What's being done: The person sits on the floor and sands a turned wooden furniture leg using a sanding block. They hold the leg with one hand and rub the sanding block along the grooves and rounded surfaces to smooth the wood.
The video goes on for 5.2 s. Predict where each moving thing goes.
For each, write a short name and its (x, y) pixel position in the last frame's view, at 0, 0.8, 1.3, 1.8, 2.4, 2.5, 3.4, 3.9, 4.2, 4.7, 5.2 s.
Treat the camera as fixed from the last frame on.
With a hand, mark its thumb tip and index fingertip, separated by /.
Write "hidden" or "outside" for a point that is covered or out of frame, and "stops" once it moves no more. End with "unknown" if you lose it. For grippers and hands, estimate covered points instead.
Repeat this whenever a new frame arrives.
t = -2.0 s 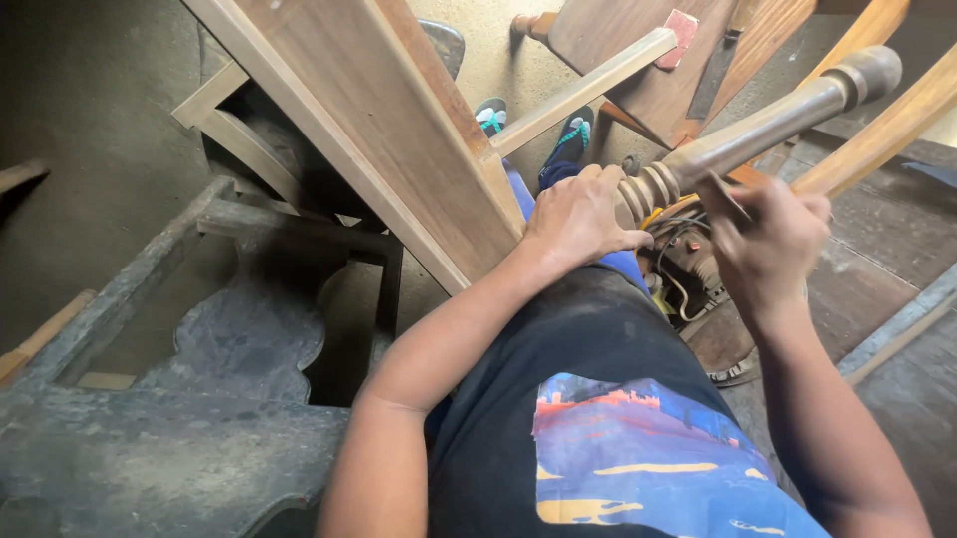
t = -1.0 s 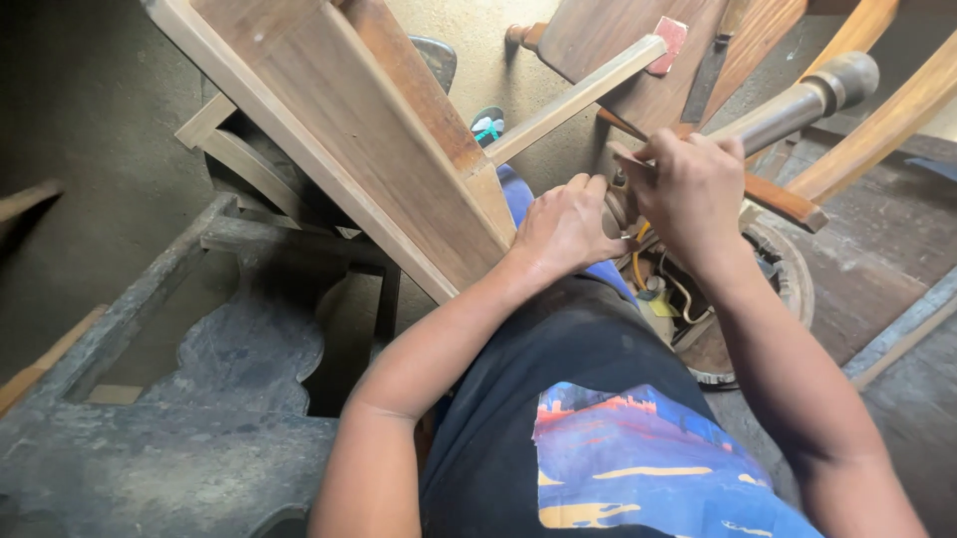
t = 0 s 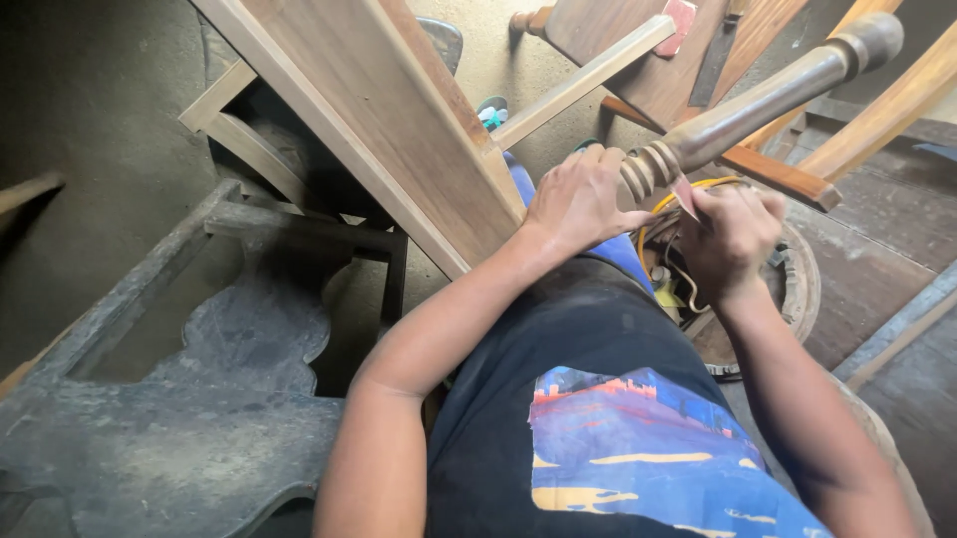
folded red sandpaper piece: (685, 196) (712, 242) (708, 245) (703, 271) (707, 219) (705, 195) (724, 198) (699, 185) (707, 184) (704, 182) (713, 199)
left hand: (652, 222)/(621, 167) (693, 238)/(685, 247) (678, 234)/(683, 248) (702, 278)/(701, 269) (633, 196)/(609, 219) (629, 191)/(605, 215) (628, 193)/(607, 217) (626, 190)/(606, 218) (626, 195)/(605, 227) stops
right hand: (675, 189)/(687, 199) (731, 236)/(730, 248) (723, 259)/(725, 208) (720, 289)/(703, 267) (705, 235)/(705, 224) (700, 206)/(701, 189) (716, 214)/(719, 195) (708, 199)/(716, 192) (713, 196)/(724, 192) (707, 192)/(716, 179) (725, 214)/(729, 206)

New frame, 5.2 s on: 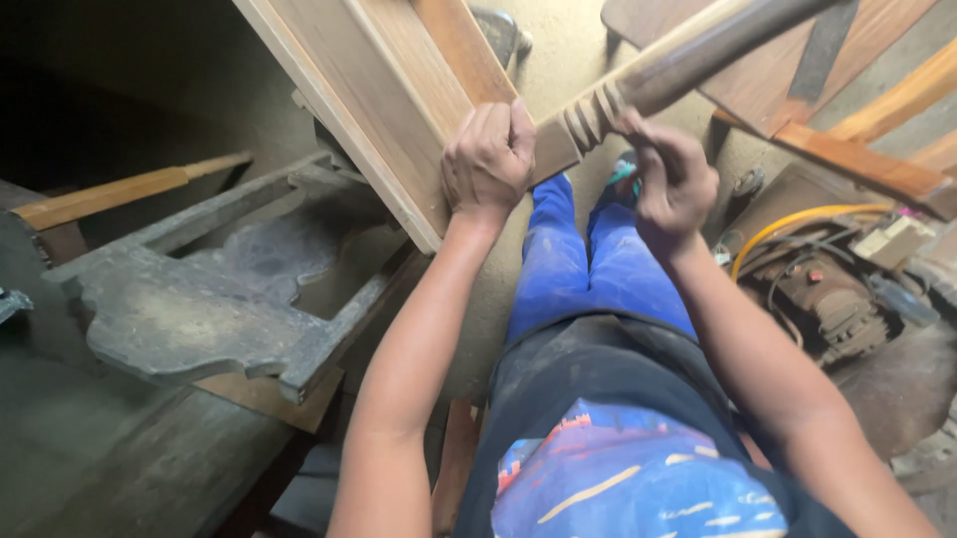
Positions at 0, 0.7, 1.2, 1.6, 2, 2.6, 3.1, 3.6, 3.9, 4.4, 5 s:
folded red sandpaper piece: (627, 123) (640, 160) (619, 105) (595, 99) (641, 139) (598, 193) (622, 207) (622, 116) (613, 105) (592, 116) (585, 83)
left hand: (516, 106)/(505, 144) (517, 107)/(505, 145) (518, 109)/(507, 149) (512, 111)/(497, 146) (501, 98)/(493, 130) (558, 199)/(596, 157) (618, 233)/(631, 150) (538, 89)/(540, 82) (524, 82)/(522, 104) (522, 86)/(515, 112) (525, 90)/(515, 114)
right hand: (646, 144)/(647, 132) (659, 178)/(658, 169) (641, 139)/(629, 120) (609, 111)/(602, 87) (665, 156)/(657, 137) (634, 211)/(610, 197) (637, 193)/(634, 194) (601, 112)/(619, 122) (589, 89)/(612, 96) (594, 104)/(601, 120) (574, 64)/(587, 86)

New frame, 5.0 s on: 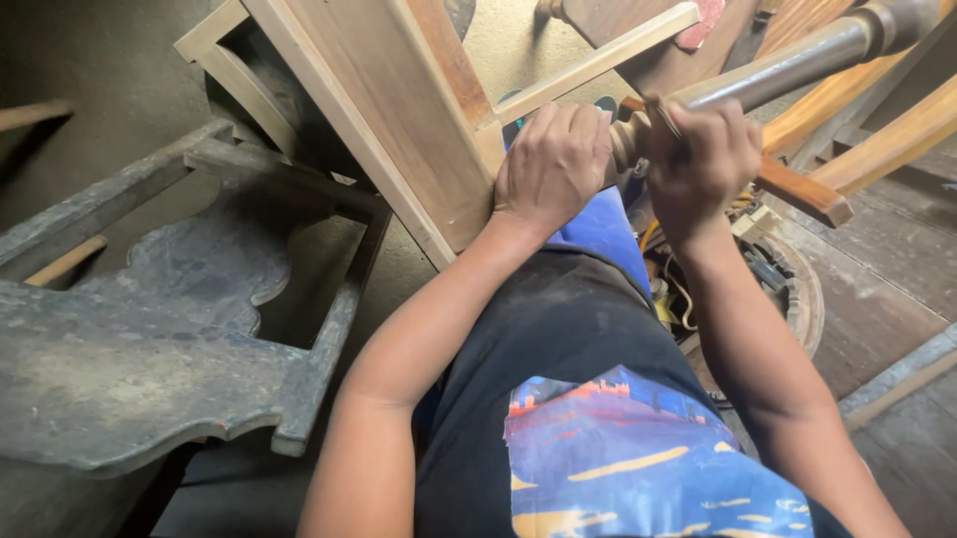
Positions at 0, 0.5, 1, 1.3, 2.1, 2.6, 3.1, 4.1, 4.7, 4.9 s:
folded red sandpaper piece: (667, 120) (676, 124) (678, 111) (743, 165) (701, 124) (712, 138) (712, 109) (717, 216) (692, 226) (701, 130)
left hand: (608, 120)/(587, 141) (606, 119)/(585, 143) (610, 122)/(590, 144) (611, 120)/(591, 141) (620, 121)/(595, 145) (622, 125)/(599, 146) (619, 128)/(596, 152) (702, 235)/(694, 209) (676, 216)/(676, 213) (656, 157)/(642, 136)
right hand: (656, 98)/(670, 124) (663, 109)/(683, 137) (662, 86)/(689, 139) (723, 150)/(742, 173) (684, 111)/(697, 124) (698, 121)/(720, 146) (713, 110)/(717, 110) (694, 213)/(709, 213) (679, 242)/(682, 242) (698, 144)/(708, 128)

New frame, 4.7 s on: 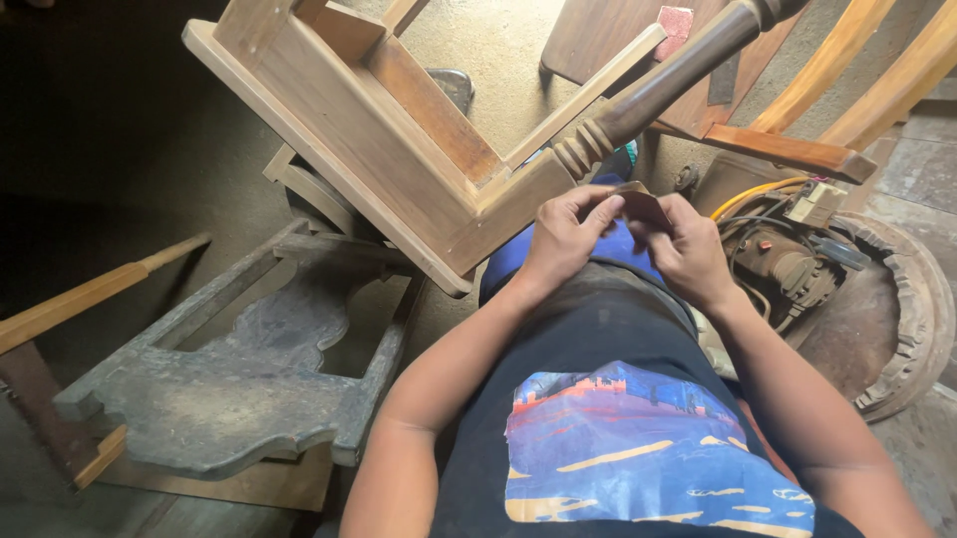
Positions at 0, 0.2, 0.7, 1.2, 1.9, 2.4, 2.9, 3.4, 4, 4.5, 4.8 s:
folded red sandpaper piece: (640, 205) (621, 124) (606, 145) (644, 150) (637, 183) (723, 221) (635, 76) (636, 64) outside (638, 29) outside
left hand: (618, 198)/(621, 197) (562, 152)/(552, 140) (550, 137)/(539, 150) (545, 137)/(533, 154) (548, 141)/(538, 159) (699, 209)/(694, 206) (614, 164)/(583, 91) (608, 150)/(584, 91) (607, 151)/(581, 97) (605, 150)/(576, 101) (604, 150)/(576, 104)
right hand: (637, 222)/(639, 222) (623, 135)/(625, 120) (618, 163)/(613, 149) (648, 172)/(646, 169) (642, 200)/(651, 190) (734, 221)/(725, 199) (675, 105)/(630, 85) (647, 101)/(617, 70) (716, 4)/outside (685, 57)/(632, 11) outside/(726, 4)

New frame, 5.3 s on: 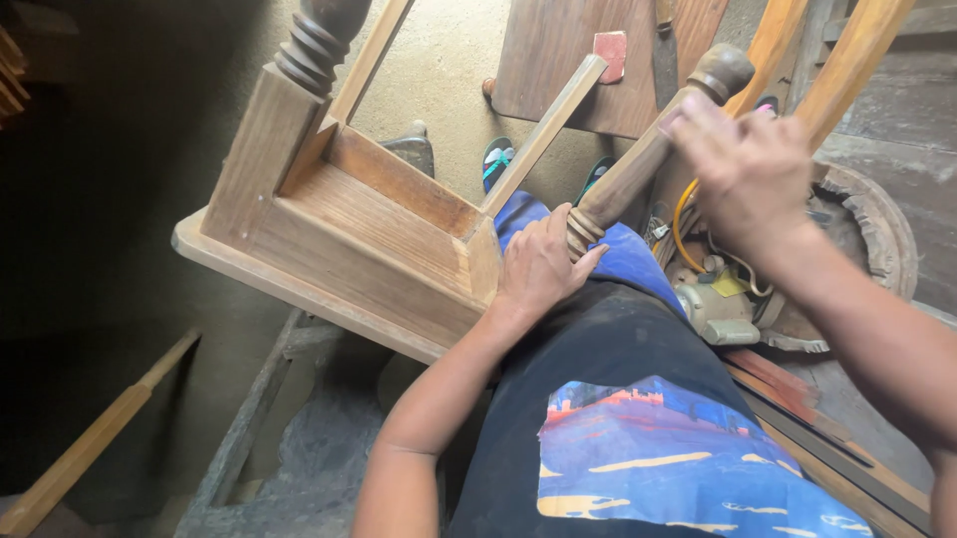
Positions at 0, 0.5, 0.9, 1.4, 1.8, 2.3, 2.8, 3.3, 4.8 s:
folded red sandpaper piece: (680, 117) (676, 116) (655, 144) (615, 193) (692, 118) (699, 119) (659, 154) (608, 188) (661, 140)
left hand: (601, 252)/(566, 208) (602, 257)/(566, 211) (603, 251)/(567, 211) (602, 256)/(569, 211) (607, 253)/(574, 208) (611, 251)/(579, 232) (606, 252)/(574, 218) (602, 254)/(569, 213) (606, 252)/(567, 234)
right hand: (707, 138)/(679, 120) (701, 126)/(680, 113) (695, 156)/(656, 131) (668, 198)/(621, 182) (701, 151)/(680, 113) (720, 127)/(695, 116) (694, 170)/(653, 153) (609, 190)/(634, 201) (642, 138)/(681, 162)

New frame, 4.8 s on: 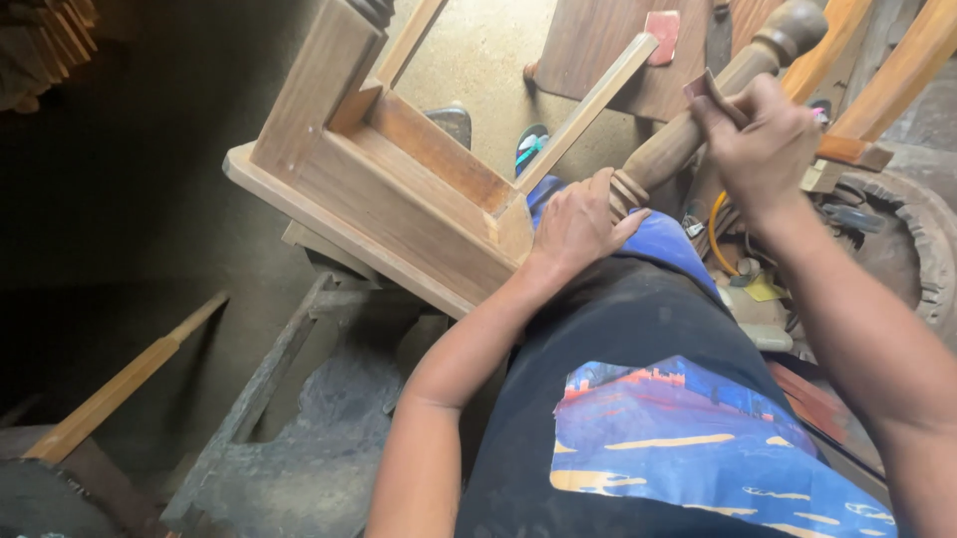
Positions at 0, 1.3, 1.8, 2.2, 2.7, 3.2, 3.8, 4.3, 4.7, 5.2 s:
folded red sandpaper piece: (715, 99) (675, 145) (751, 66) (775, 38) (652, 171) (917, 93) (899, 100) (877, 86) (812, 33) (631, 157)
left hand: (647, 214)/(607, 194) (651, 221)/(619, 170) (628, 180)/(629, 188) (574, 152)/(611, 176) (595, 159)/(619, 179) (762, 145)/(718, 89) (659, 240)/(635, 210) (773, 101)/(776, 60) (641, 233)/(612, 196) (623, 234)/(602, 206)
right hand: (695, 97)/(734, 122) (689, 143)/(693, 158) (749, 48)/(784, 88) (761, 38)/(803, 69) (662, 170)/(685, 183) (928, 80)/(927, 107) (887, 109)/(890, 100) (871, 85)/(884, 79) (789, 38)/(832, 29) (663, 181)/(670, 149)

